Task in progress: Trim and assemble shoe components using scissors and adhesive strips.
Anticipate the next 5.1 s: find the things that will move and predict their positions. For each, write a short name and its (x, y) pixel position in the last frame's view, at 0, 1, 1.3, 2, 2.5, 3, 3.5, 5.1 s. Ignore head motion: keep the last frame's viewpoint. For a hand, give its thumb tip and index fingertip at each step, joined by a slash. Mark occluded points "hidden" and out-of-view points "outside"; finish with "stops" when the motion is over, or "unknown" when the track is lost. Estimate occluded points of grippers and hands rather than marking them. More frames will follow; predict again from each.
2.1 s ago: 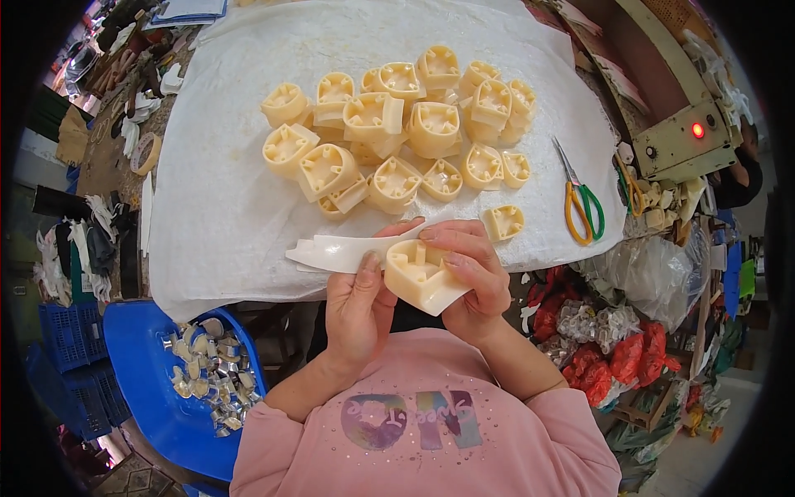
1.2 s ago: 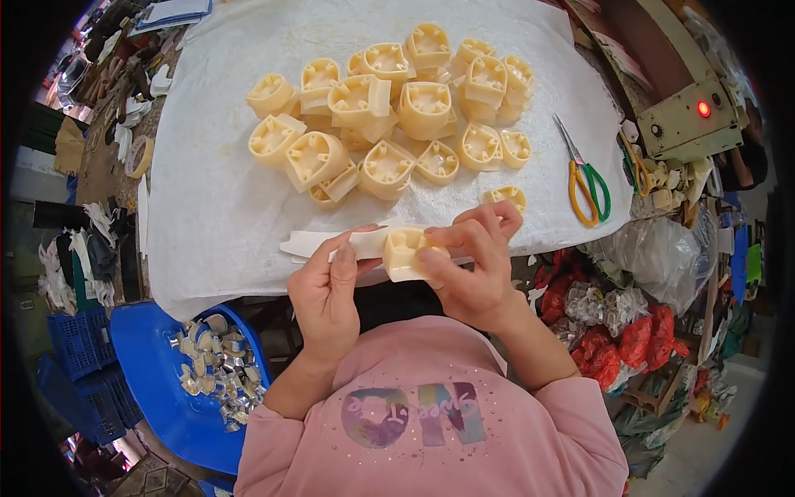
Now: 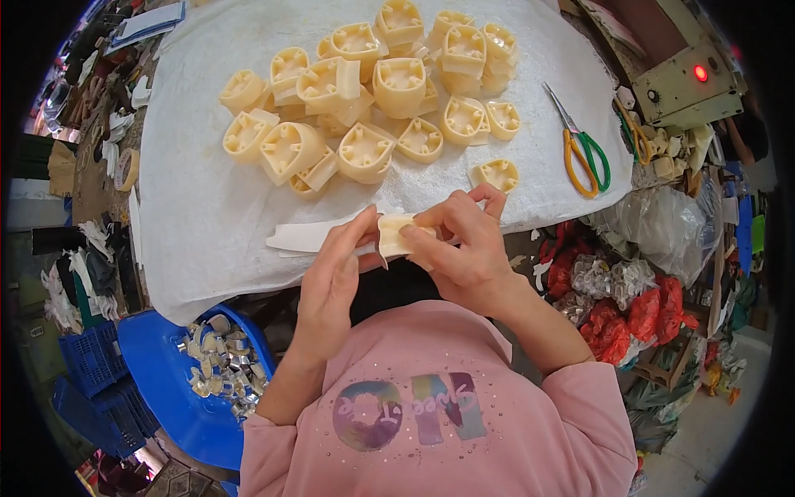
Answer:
cream plastic shoe heel: (400, 235) (405, 245) (404, 254) (399, 256) (403, 259) (396, 265) (405, 259) (406, 253)
silver adhesive wrap strip: (379, 242) (382, 249) (388, 245) (389, 238) (393, 238) (386, 248) (396, 247) (403, 275)
left hand: (356, 254)/(367, 208) (368, 260)/(358, 221) (382, 263)/(380, 247) (371, 256)/(370, 244) (376, 255)/(378, 249) (373, 254)/(372, 256) (391, 262)/(385, 255) (416, 274)/(402, 265)
right hand: (422, 252)/(403, 240) (425, 257)/(412, 242) (422, 267)/(410, 247) (432, 269)/(412, 247) (434, 266)/(414, 241) (434, 275)/(413, 257) (434, 270)/(425, 263) (425, 280)/(409, 261)

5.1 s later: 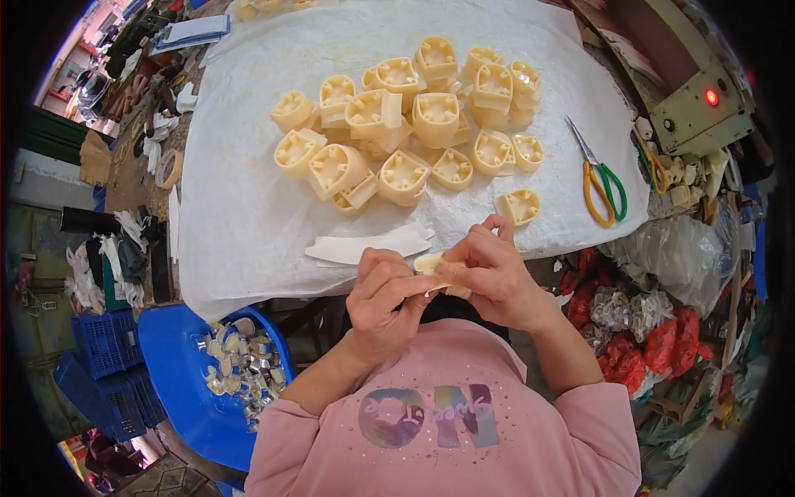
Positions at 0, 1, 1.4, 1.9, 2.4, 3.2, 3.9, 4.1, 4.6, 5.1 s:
cream plastic shoe heel: (434, 270) (432, 276) (430, 273) (447, 290) (432, 271) (455, 277) (452, 268) (456, 272) (442, 276) (439, 283)
silver adhesive wrap strip: (430, 290) (457, 267) (446, 277) (457, 296) (443, 257) (443, 270) (469, 265) (469, 285) (444, 250) (452, 263)
left hand: (441, 289)/(430, 279) (425, 298)/(429, 295) (434, 299)/(436, 295) (438, 300)/(435, 304) (433, 281)/(416, 278) (455, 274)/(446, 266) (445, 276)/(435, 271) (452, 300)/(444, 289) (434, 263)/(448, 227) (426, 259)/(439, 231)
right hand: (449, 296)/(436, 277) (476, 278)/(460, 263) (463, 278)/(452, 266) (457, 290)/(442, 250) (454, 257)/(443, 223) (459, 260)/(468, 261) (467, 259)/(446, 238) (467, 291)/(451, 220) (442, 301)/(474, 232) (436, 308)/(451, 243)

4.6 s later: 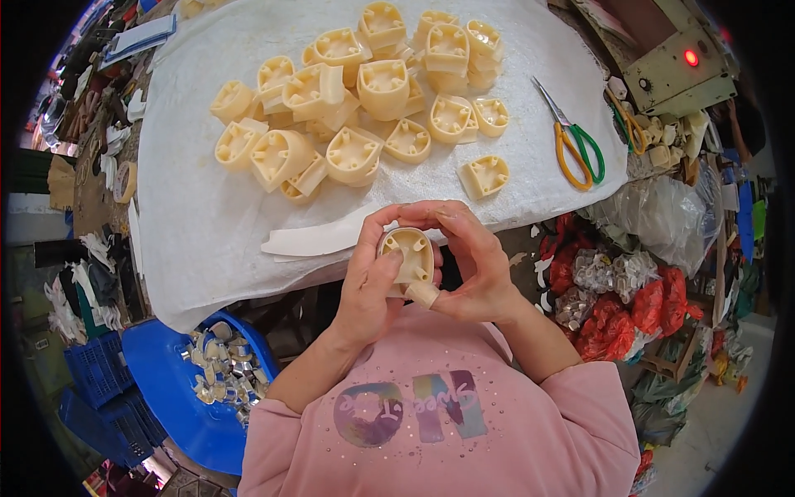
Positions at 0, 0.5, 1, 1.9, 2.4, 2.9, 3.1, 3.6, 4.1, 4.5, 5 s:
cream plastic shoe heel: (406, 258) (403, 267) (418, 277) (385, 254) (392, 244) (394, 240) (389, 238) (397, 235) (407, 254) (415, 254) (414, 242)
silver adhesive wrap strip: (405, 230) (416, 243) (418, 251) (379, 223) (386, 212) (378, 215) (368, 217) (401, 261) (404, 228) (411, 224) (422, 208)
left hand: (395, 245)/(410, 203) (386, 242)/(400, 209) (362, 232)/(400, 197) (340, 229)/(375, 211) (353, 226)/(377, 202) (394, 259)/(371, 187) (361, 233)/(359, 182) (423, 264)/(381, 199) (404, 269)/(407, 214) (420, 267)/(398, 222) (418, 252)/(394, 201)
right hand: (410, 285)/(434, 208) (404, 294)/(410, 222) (405, 224)/(392, 233) (418, 249)/(383, 209) (418, 240)/(393, 199) (419, 237)/(395, 201) (419, 234)/(399, 192) (428, 235)/(412, 201) (415, 224)/(408, 226) (437, 213)/(412, 215) (438, 208)/(411, 198)

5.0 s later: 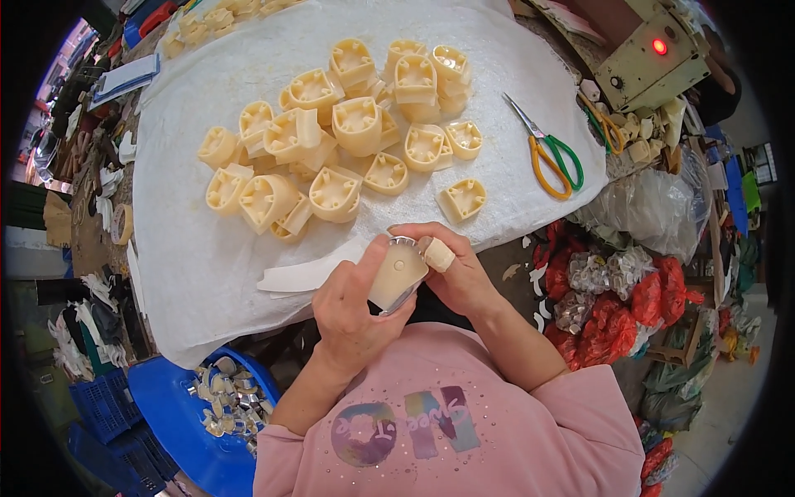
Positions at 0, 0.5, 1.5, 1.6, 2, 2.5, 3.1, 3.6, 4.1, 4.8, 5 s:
cream plastic shoe heel: (397, 273) (384, 267) (392, 258) (388, 261) (396, 272) (395, 267) (398, 266) stops
silver adhesive wrap strip: (402, 241) (390, 234) (393, 228) (390, 231) (402, 291) (399, 286) (401, 286) stops
right hand: (418, 239)/(392, 232) (408, 250)/(386, 229) (413, 249)/(398, 217) (413, 246)/(394, 219) (408, 234)/(390, 233) stops

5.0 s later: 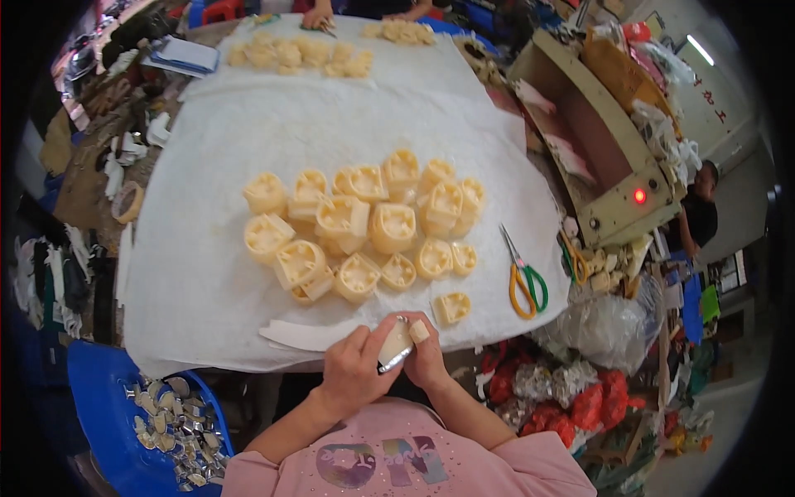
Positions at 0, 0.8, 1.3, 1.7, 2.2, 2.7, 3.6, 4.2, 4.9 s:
cream plastic shoe heel: (395, 344) (398, 334) (398, 331) (394, 341) (406, 304) (391, 325) (370, 329) (391, 338) (407, 339)
silver adhesive wrap strip: (395, 360) (400, 348) (399, 345) (395, 355) (421, 282) (406, 322) (365, 350) (391, 357) (416, 324)
green and yellow handled scissors: (522, 271) (522, 271) (522, 271) (522, 271) (522, 271) (522, 271) (522, 271) (523, 267) (485, 350)
left hand: (391, 358)/(390, 316) (404, 353)/(395, 315) (405, 350)/(394, 310) (398, 358)/(392, 318) (377, 349)/(363, 287) (388, 349)/(383, 290) (337, 332)/(367, 305) (404, 367)/(393, 312) (397, 358)/(411, 321)
right hand: (413, 324)/(393, 316) (418, 312)/(400, 305) (419, 308)/(400, 304) (413, 319)/(394, 311) (437, 294)/(427, 279) (411, 326)/(416, 296) (389, 347)/(399, 330) (515, 301)/(523, 283) (466, 371)/(484, 335)

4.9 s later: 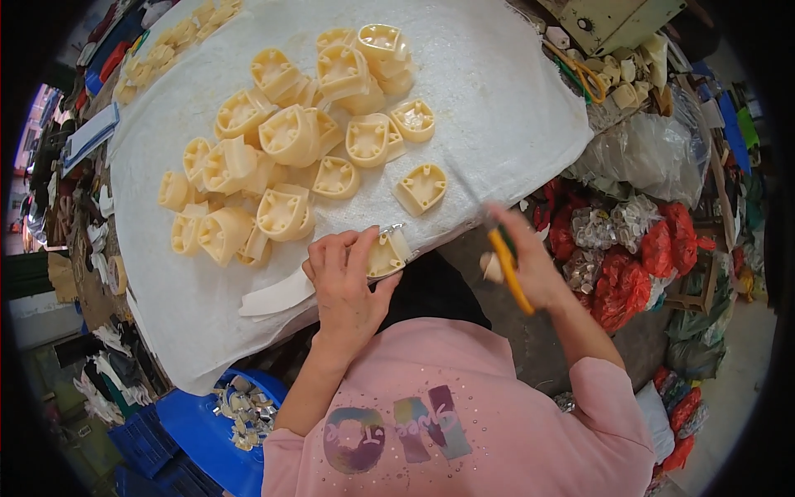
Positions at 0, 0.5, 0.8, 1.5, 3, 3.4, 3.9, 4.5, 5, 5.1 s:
cream plastic shoe heel: (385, 252) (381, 252) (381, 255) (389, 251) (387, 250) (381, 249) (372, 259) (368, 257) (353, 245) (370, 250)
silver adhesive wrap strip: (390, 230) (388, 228) (389, 233) (391, 231) (390, 231) (382, 227) (363, 283) (367, 279) (347, 270) (368, 273)
green and yellow handled scissors: (493, 230) (461, 285) (454, 285) (449, 287) (506, 212) (500, 187) (469, 200) (485, 170) (510, 185) (520, 188)
left hand: (387, 276)/(375, 231) (381, 275)/(375, 227) (380, 278)/(374, 231) (392, 270)/(377, 230) (394, 274)/(379, 234) (382, 274)/(371, 229) (377, 280)/(365, 233) (375, 277)/(362, 231) (378, 270)/(349, 226) (376, 269)/(352, 227)
right hand: (477, 264)/(488, 208) (458, 317)/(444, 291) (450, 316)/(433, 295) (451, 310)/(433, 290) (537, 240)/(493, 195) (490, 207)/(479, 153) (461, 203)/(453, 163) (452, 188)/(434, 147) (512, 198)/(480, 147) (544, 206)/(502, 137)

